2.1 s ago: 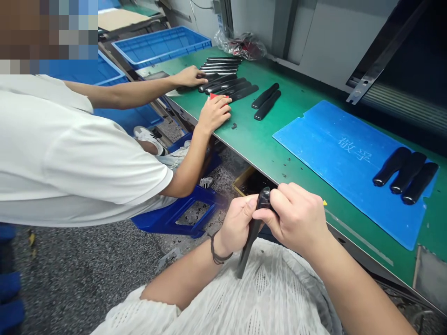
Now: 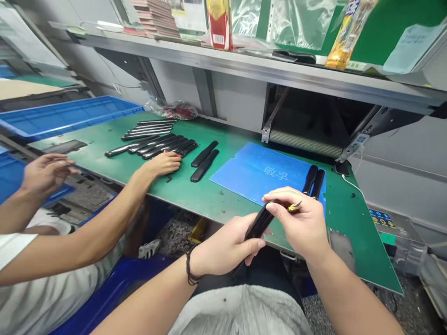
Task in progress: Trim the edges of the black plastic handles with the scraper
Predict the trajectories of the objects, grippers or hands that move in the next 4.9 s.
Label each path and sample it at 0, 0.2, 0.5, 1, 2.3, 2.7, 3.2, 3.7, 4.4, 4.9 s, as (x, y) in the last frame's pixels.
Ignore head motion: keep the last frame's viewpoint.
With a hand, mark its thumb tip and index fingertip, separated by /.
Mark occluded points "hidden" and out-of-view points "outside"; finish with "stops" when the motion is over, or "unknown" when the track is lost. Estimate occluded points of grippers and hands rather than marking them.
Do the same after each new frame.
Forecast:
yellow scraper: (295, 207) (278, 222) (257, 223) (227, 257) (250, 222) (251, 218) (236, 243) (237, 253) (240, 268) (222, 264)
black plastic handle: (257, 230) (233, 268) (189, 275) (173, 286) (190, 284) (185, 288) (193, 270) (196, 259) (186, 246) (168, 246)
left hand: (268, 242)/(265, 238) (262, 253)/(257, 250) (213, 225)/(228, 242) (207, 227)/(216, 254) (204, 228)/(225, 218) (207, 232)/(222, 246) (202, 219)/(221, 209) (200, 210)/(219, 204) (179, 203)/(196, 199) (161, 214)/(174, 211)
right hand: (270, 203)/(266, 204) (262, 210)/(257, 208) (244, 217)/(239, 209) (213, 256)/(212, 263) (220, 238)/(233, 226) (201, 258)/(239, 231) (189, 287)/(229, 254) (181, 314)/(223, 269) (185, 312)/(220, 293) (223, 262)/(205, 252)

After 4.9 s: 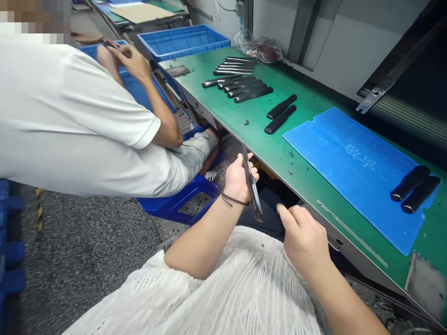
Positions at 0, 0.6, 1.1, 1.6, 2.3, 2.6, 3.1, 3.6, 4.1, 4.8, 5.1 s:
yellow scraper: (293, 223) (291, 234) (310, 239) (341, 231) (336, 215) (355, 217) (343, 225) (329, 235) (318, 239) (297, 213) (330, 214)
black plastic handle: (251, 182) (267, 207) (277, 229) (281, 223) (283, 236) (284, 237) (287, 234) (287, 213) (277, 195) (259, 176) (253, 126)
left hand: (241, 153)/(252, 155) (258, 186)/(263, 178) (277, 209)/(271, 222) (279, 204)/(276, 222) (292, 209)/(282, 232) (293, 208)/(284, 230) (299, 195)/(286, 218) (292, 170)/(286, 200) (275, 154)/(284, 174) (246, 144)/(257, 157) (262, 110)/(256, 117)
right hand: (293, 221)/(279, 204) (271, 231)/(276, 230) (274, 261)/(296, 239) (282, 244)/(306, 234) (298, 227)/(313, 215) (298, 222)/(327, 223) (286, 235)/(309, 230) (273, 250)/(298, 240) (262, 252)/(288, 246) (295, 221)/(287, 205) (308, 215)/(305, 180)

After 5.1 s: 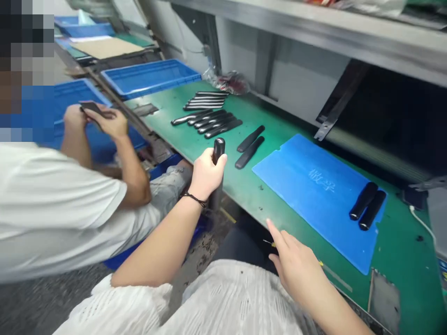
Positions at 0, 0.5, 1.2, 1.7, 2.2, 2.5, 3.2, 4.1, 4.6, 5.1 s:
yellow scraper: (293, 253) (397, 152) (445, 275) (285, 326) outside outside (273, 179) (294, 211) (314, 276) (315, 311)
black plastic handle: (217, 173) (236, 145) (237, 141) stops
black plastic handle: hidden (408, 133) (359, 233) outside (187, 253) (193, 242) (223, 218) (245, 227) (255, 258) (254, 248)
left hand: (225, 156)/(221, 161) (249, 133)/(242, 135) (369, 267)/(373, 232) (233, 310)/(255, 298) (173, 235)/(195, 218) (183, 222)/(205, 208) (221, 213)/(232, 188) (244, 215)/(254, 192) (260, 247)/(268, 213) unknown
right hand: (277, 253)/(269, 222) (379, 147)/(393, 142) (394, 258)/(414, 229) (260, 313)/(261, 323) (192, 334)/(193, 330) (210, 315)/(199, 327) (235, 204)/(261, 182) (241, 233)/(270, 219) (242, 309)/(275, 272) outside/(278, 309)

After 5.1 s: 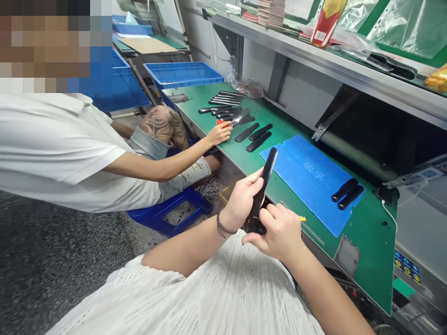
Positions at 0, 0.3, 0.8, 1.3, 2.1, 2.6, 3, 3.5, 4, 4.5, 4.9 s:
yellow scraper: (290, 219) (291, 222) (264, 215) (289, 212) (289, 214) (311, 208) (293, 211) (283, 248) (278, 249) (310, 235) (334, 223)
black plastic handle: (256, 186) (255, 185) (249, 183) (265, 205) (264, 209) (269, 205) (268, 204) (261, 233) (257, 240) (275, 238) (286, 220)
right hand: (242, 240)/(267, 225) (245, 227)/(266, 228) (254, 214)/(258, 210) (284, 216)/(280, 207) (262, 220)/(283, 216) (268, 213)/(285, 212) (282, 211)/(284, 207) (264, 257)/(281, 254) (271, 259)/(279, 243) (275, 259)/(295, 241) (290, 229)/(304, 224)

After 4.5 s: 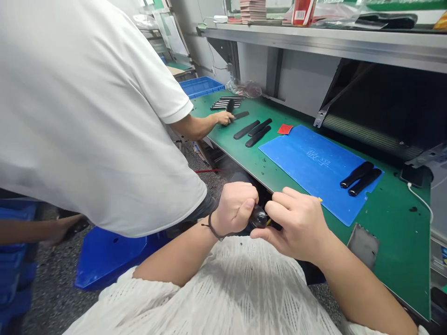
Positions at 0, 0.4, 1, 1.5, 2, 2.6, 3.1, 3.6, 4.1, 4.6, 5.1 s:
yellow scraper: (293, 210) (322, 196) (312, 171) (289, 151) (278, 94) (357, 126) outside outside hidden hidden hidden
black plastic handle: (256, 216) (272, 200) (259, 195) (255, 165) (245, 98) (301, 122) (366, 180) (300, 200) (220, 210) hidden hidden
left hand: (254, 200)/(251, 210) (268, 187)/(264, 208) (267, 168)/(267, 196) (262, 137)/(259, 162) (257, 73)/(255, 102) (303, 81)/(302, 114) (330, 126)/(359, 147) (271, 161)/(287, 174) (197, 161)/(208, 175) unknown
right hand: (250, 233)/(280, 220) (270, 205)/(291, 203) (265, 178)/(292, 183) (252, 158)/(275, 165) (241, 93)/(261, 114) (287, 139)/(317, 152) outside (414, 280)/(404, 253) unknown

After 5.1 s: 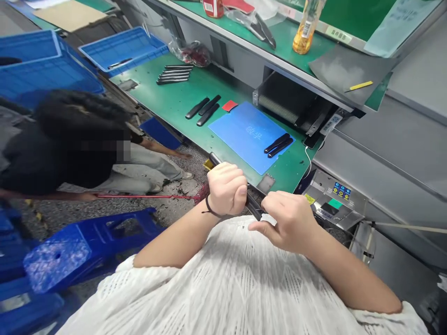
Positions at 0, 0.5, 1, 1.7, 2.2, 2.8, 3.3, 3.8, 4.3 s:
yellow scraper: (279, 211) (367, 211) (337, 204) (340, 196) (320, 177) (285, 154) (281, 161) (275, 152) (282, 155)
black plastic handle: (239, 188) (285, 194) (282, 198) (283, 201) (282, 193) (264, 166) (224, 132) (217, 107) (218, 108)
black plastic handle: (277, 143) (277, 143) (277, 143) (277, 143) (277, 143) (277, 143) (275, 143) (267, 141) (259, 175)
left hand: (245, 187)/(238, 194) (298, 183)/(288, 197) (289, 181)/(276, 200) (292, 186)/(278, 214) (292, 180)/(278, 210) (267, 153)/(258, 176) (229, 133)/(227, 129) (226, 113)/(225, 106) (258, 171)/(256, 171)
right hand: (249, 228)/(272, 216) (315, 222)/(332, 219) (310, 224)/(318, 203) (297, 201)/(314, 202) (297, 190)/(307, 182) (274, 147)/(281, 158) (266, 155)/(269, 148) (259, 150)/(257, 147) (274, 153)/(274, 156)

